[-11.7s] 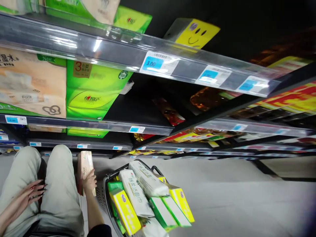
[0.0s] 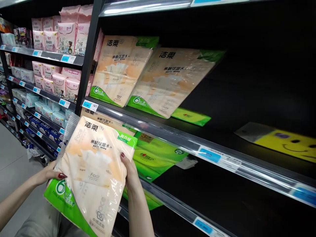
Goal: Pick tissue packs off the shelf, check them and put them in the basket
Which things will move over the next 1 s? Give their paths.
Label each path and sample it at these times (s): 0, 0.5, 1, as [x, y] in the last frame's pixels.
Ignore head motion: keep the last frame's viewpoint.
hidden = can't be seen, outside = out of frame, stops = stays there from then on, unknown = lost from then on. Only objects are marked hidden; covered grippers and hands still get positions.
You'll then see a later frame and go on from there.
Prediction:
peach and green tissue multipack: [92, 172] [100, 169] [107, 166]

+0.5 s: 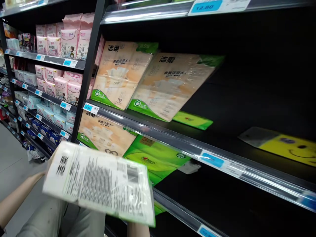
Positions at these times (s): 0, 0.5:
peach and green tissue multipack: [101, 172] [108, 169]

